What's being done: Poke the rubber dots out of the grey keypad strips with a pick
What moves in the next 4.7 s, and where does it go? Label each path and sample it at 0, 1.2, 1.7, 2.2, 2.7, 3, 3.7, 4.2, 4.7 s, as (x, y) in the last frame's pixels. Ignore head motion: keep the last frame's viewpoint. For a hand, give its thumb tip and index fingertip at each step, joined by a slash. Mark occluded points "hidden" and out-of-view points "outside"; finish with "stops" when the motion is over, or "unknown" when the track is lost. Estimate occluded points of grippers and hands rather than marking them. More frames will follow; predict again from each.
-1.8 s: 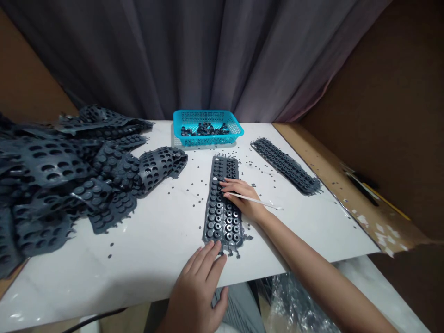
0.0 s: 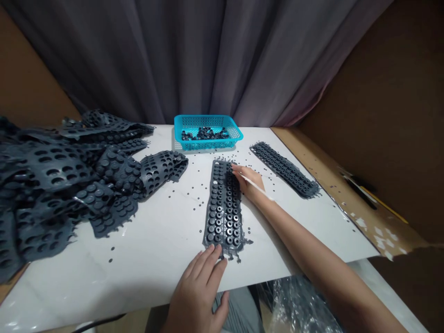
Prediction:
thin white pick: (255, 186) (249, 183) (249, 184) (255, 177) (249, 185) (248, 187) (246, 187) (248, 179) (248, 178)
right hand: (234, 175)/(229, 172) (227, 180)/(223, 179) (225, 182)/(221, 181) (231, 172)/(227, 170) (226, 180)/(222, 177) (226, 181)/(222, 178) (226, 173)/(222, 174) stops

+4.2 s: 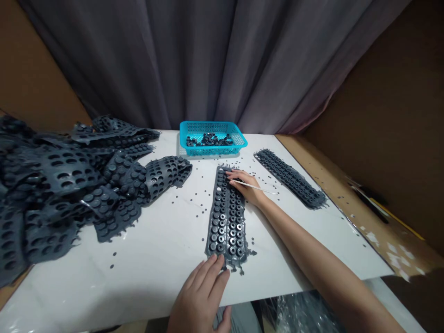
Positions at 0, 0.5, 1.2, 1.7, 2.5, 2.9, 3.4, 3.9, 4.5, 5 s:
thin white pick: (252, 187) (252, 186) (250, 188) (258, 177) (249, 179) (252, 173) (252, 173) (251, 168) (267, 283) (262, 301)
right hand: (231, 182)/(228, 180) (229, 180)/(225, 178) (229, 181)/(225, 179) (234, 173)/(231, 171) (234, 168)/(229, 167) (230, 171)/(227, 170) (231, 172)/(227, 171) (233, 160)/(230, 159) (224, 264)/(216, 255) (222, 265)/(211, 255)

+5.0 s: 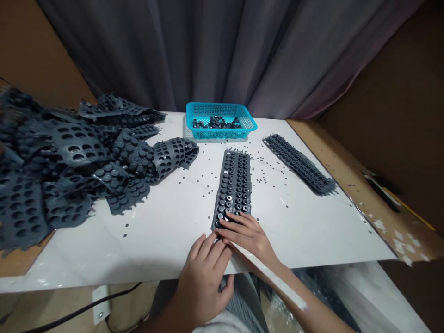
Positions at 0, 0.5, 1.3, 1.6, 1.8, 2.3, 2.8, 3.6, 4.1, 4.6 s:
thin white pick: (266, 271) (253, 274) (261, 260) (260, 265) (258, 267) (263, 243) (265, 241) (261, 230) (263, 212) (261, 218)
right hand: (228, 240)/(217, 230) (229, 236)/(218, 229) (226, 231)/(226, 230) (228, 231)/(225, 231) (230, 225)/(225, 226) (229, 222)/(227, 222) (234, 209)/(227, 210) (228, 212)/(226, 213) (233, 201)/(231, 201) (231, 198)/(229, 199)

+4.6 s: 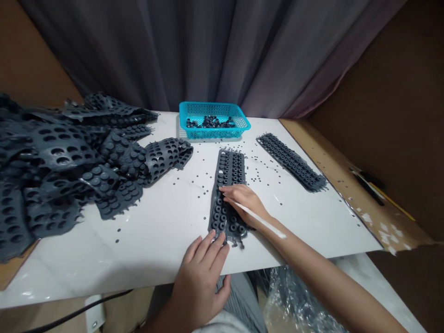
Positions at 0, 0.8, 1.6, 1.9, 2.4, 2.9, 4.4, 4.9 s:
thin white pick: (256, 216) (255, 207) (263, 191) (255, 195) (257, 183) (252, 195) (254, 184) (252, 186)
right hand: (226, 197)/(224, 199) (225, 198)/(224, 198) (233, 181)/(231, 181) (226, 191)/(225, 192) (231, 173)/(228, 175) (226, 188)/(225, 187) (228, 181)/(227, 181) (225, 181)/(224, 182)

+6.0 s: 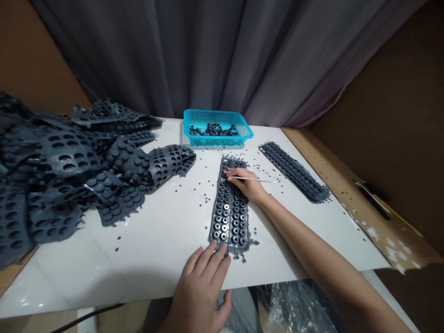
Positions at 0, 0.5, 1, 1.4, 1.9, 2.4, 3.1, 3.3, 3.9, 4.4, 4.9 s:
grey rubber keypad strip: (231, 198) (231, 198) (231, 198) (231, 198) (231, 198) (231, 198) (231, 198) (231, 198) (231, 198) (233, 199) (252, 164)
thin white pick: (253, 179) (259, 171) (252, 173) (251, 173) (254, 166) (253, 167) (255, 161) (254, 161) (276, 157) (277, 173) (280, 177)
left hand: (230, 284)/(234, 260) (229, 284)/(233, 260) (230, 284)/(233, 260) (229, 284)/(234, 260) (228, 283)/(233, 260) (227, 283)/(233, 259) (226, 281)/(232, 259) (228, 282)/(232, 259) (227, 280)/(232, 259) (233, 242)/(229, 253) (286, 138)/(281, 145)
right hand: (229, 178)/(228, 179) (235, 166)/(233, 167) (229, 173)/(228, 174) (229, 167)/(229, 170) (230, 167)/(230, 169) (230, 167)/(228, 168) (231, 163)/(230, 164) (230, 163)/(229, 164) (254, 149)/(253, 150) (274, 157)/(266, 157) (275, 159)/(267, 160)

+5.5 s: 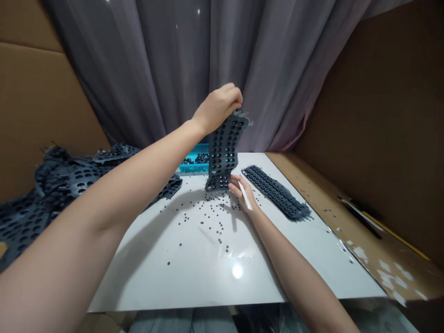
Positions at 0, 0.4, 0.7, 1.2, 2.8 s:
grey rubber keypad strip: (223, 151) (224, 156) (219, 160) (215, 174) (238, 149)
thin white pick: (244, 194) (242, 191) (261, 189) (270, 185) (288, 158)
left hand: (239, 105)/(239, 111) (244, 99)/(247, 105) (207, 107)/(208, 108) (180, 145)/(181, 147) (222, 145)/(220, 139)
right hand: (229, 184)/(230, 178) (227, 184)/(226, 178) (235, 183)/(233, 183) (248, 175)/(246, 177) (275, 152)/(280, 151)

